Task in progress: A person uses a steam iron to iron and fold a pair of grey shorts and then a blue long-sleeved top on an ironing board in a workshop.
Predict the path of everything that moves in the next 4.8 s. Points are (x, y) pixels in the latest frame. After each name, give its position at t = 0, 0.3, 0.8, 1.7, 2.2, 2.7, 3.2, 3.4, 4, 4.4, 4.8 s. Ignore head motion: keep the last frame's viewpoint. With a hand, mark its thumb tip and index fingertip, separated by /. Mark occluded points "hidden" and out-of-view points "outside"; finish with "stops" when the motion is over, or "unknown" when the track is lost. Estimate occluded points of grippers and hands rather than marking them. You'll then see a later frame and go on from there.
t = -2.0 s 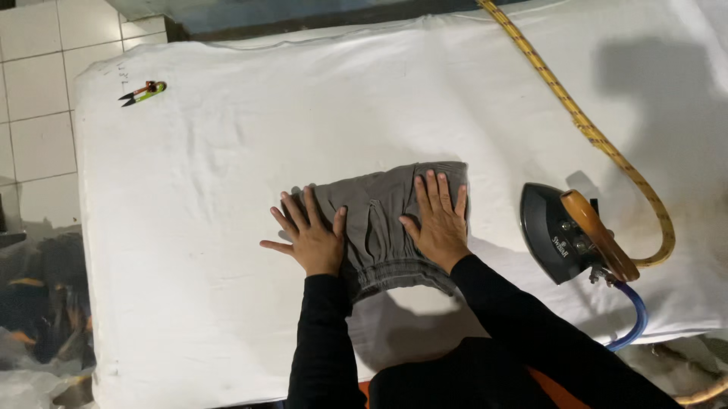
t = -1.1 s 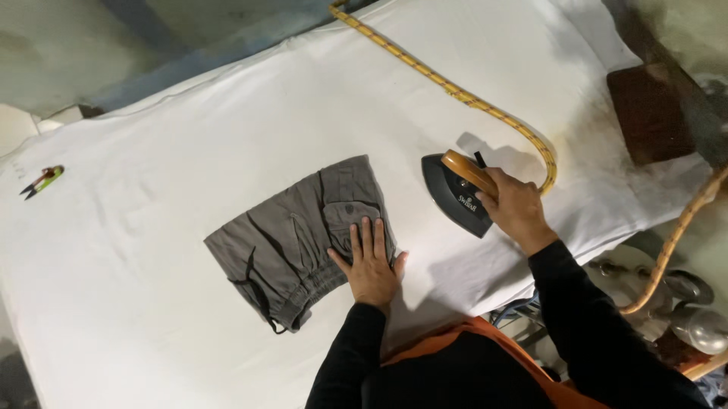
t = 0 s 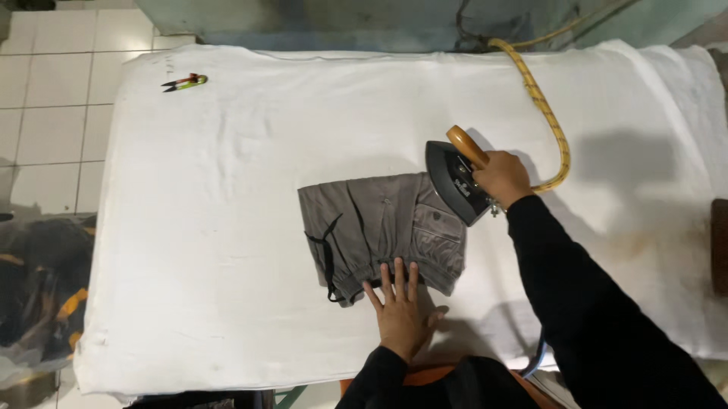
grey shorts: (382, 233) (379, 230) (373, 239) (382, 226) (405, 226) (405, 226) (396, 230) (392, 230) (391, 230) (404, 220) (431, 218)
steam iron with wooden handle: (458, 180) (418, 213) (320, 184) (447, 278) (567, 255) (551, 258) stops
left hand: (444, 316)/(414, 270) (384, 315)/(376, 278) (399, 322)/(372, 280) (349, 302)/(339, 300) (543, 274)/(553, 234) (547, 267)/(579, 232) (383, 298)/(366, 258) (384, 306)/(367, 269) (386, 302)/(377, 264) (374, 272)/(381, 243) (432, 277)/(406, 247)
right hand: (476, 182)/(475, 173) (445, 219)/(437, 205) (336, 172)/(331, 173) (471, 302)/(465, 289) (592, 257)/(583, 237) (568, 237)/(580, 222) (481, 266)/(481, 263) (447, 270)/(463, 271) (431, 245)/(443, 238) (454, 234)/(453, 211) (460, 182)/(453, 154)

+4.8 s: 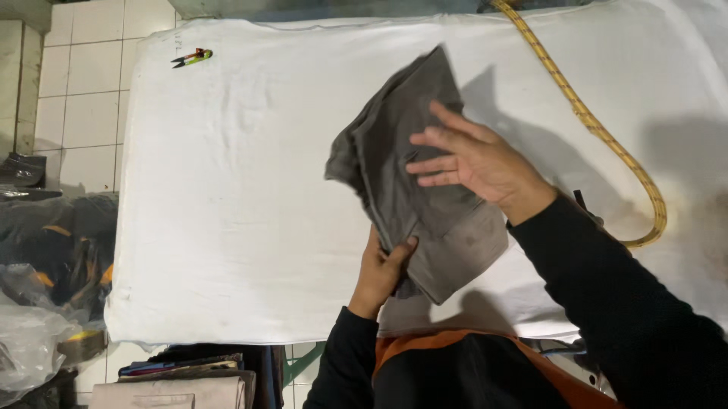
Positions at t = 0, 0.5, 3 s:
grey shorts: (415, 182) (399, 216) hidden
left hand: (416, 241)/(395, 213) (387, 255)/(368, 246) (413, 296)/(421, 294)
right hand: (432, 138)/(434, 113) (442, 216)/(452, 204) (445, 298)/(460, 269)

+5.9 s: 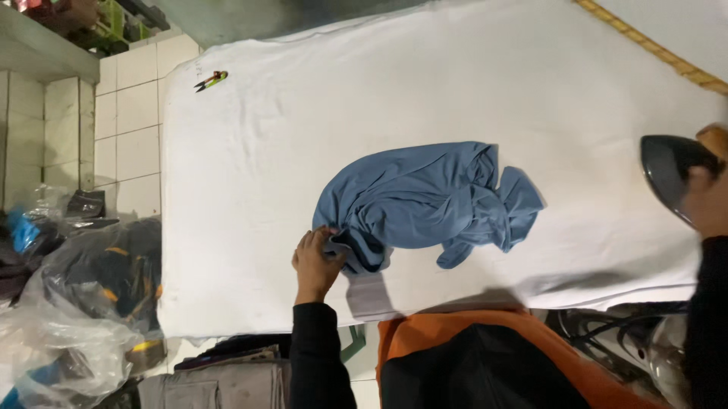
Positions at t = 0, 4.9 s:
blue top: (421, 207) outside
left hand: (342, 259)/(335, 237) outside

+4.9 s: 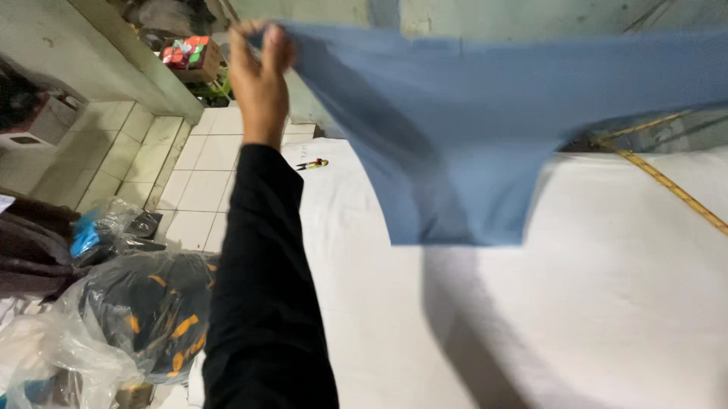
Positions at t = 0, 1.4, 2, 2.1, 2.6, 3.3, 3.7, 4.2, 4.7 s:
blue top: (455, 119) (463, 271) (468, 263) (453, 264) (472, 250) (499, 252) (497, 250) (499, 264) (474, 261)
left hand: (273, 39)/(263, 30) (318, 367)/(326, 359) (442, 355)/(423, 316) (458, 311)/(461, 290) (569, 288)/(570, 276) (653, 330)/(658, 305) (642, 302)/(661, 300) outside/(596, 377) (425, 220)/(422, 210)

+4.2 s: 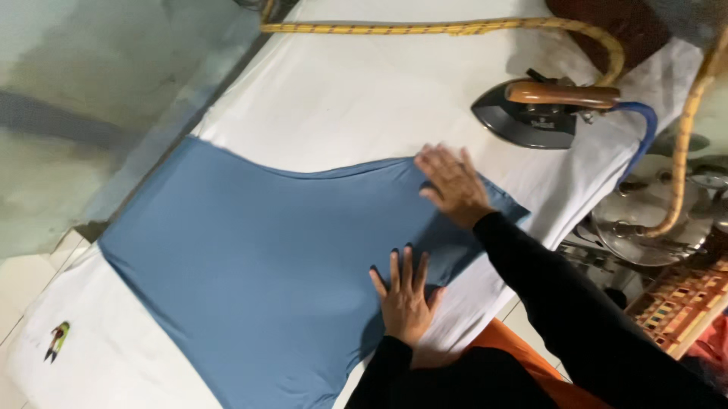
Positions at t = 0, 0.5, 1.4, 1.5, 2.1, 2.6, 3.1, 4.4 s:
blue top: (290, 261) (270, 283) (247, 261) (250, 259) (252, 256) (257, 260) (276, 275) (276, 275)
left hand: (444, 294)/(425, 261) (203, 289)/(192, 281) (97, 255)/(94, 256) (104, 254)/(99, 258) (97, 244)/(90, 248) (114, 252)/(93, 249) (252, 398)/(219, 408) (438, 344)/(407, 317)
right hand: (421, 204)/(415, 170) (280, 228)/(257, 206) (220, 183)/(208, 157) (219, 183)/(206, 158) (217, 185)/(204, 160) (217, 184)/(205, 159) (226, 221)/(211, 190) (521, 164)/(539, 125)

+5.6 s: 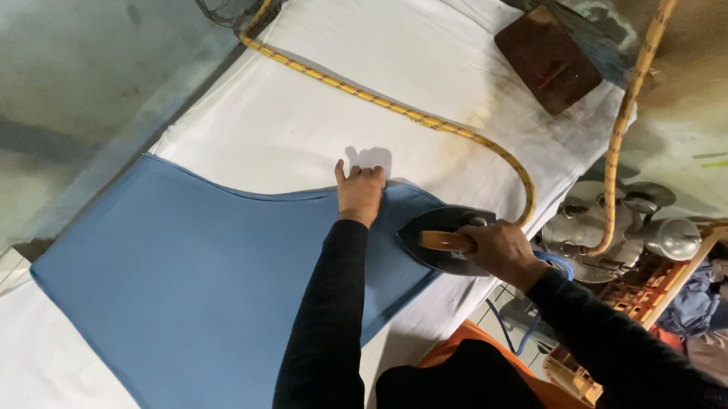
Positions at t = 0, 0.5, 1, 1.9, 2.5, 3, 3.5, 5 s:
steam iron with wooden handle: (449, 240) (409, 199) (315, 214) (403, 275) (371, 334) outside outside (209, 231)
blue top: (222, 284) (225, 300) (225, 300) (225, 300) (265, 297) (197, 355) (162, 343) (231, 331)
left hand: (374, 193)/(377, 194) (344, 176)/(347, 156) (242, 232)/(236, 210) outside outside outside outside (178, 402)/(139, 404)
right hand: (465, 257)/(469, 248) (422, 215)/(422, 204) (328, 221)/(322, 213) (440, 280)/(428, 282) (394, 337)/(388, 325) (248, 408)/(260, 388) outside (220, 228)/(220, 215)

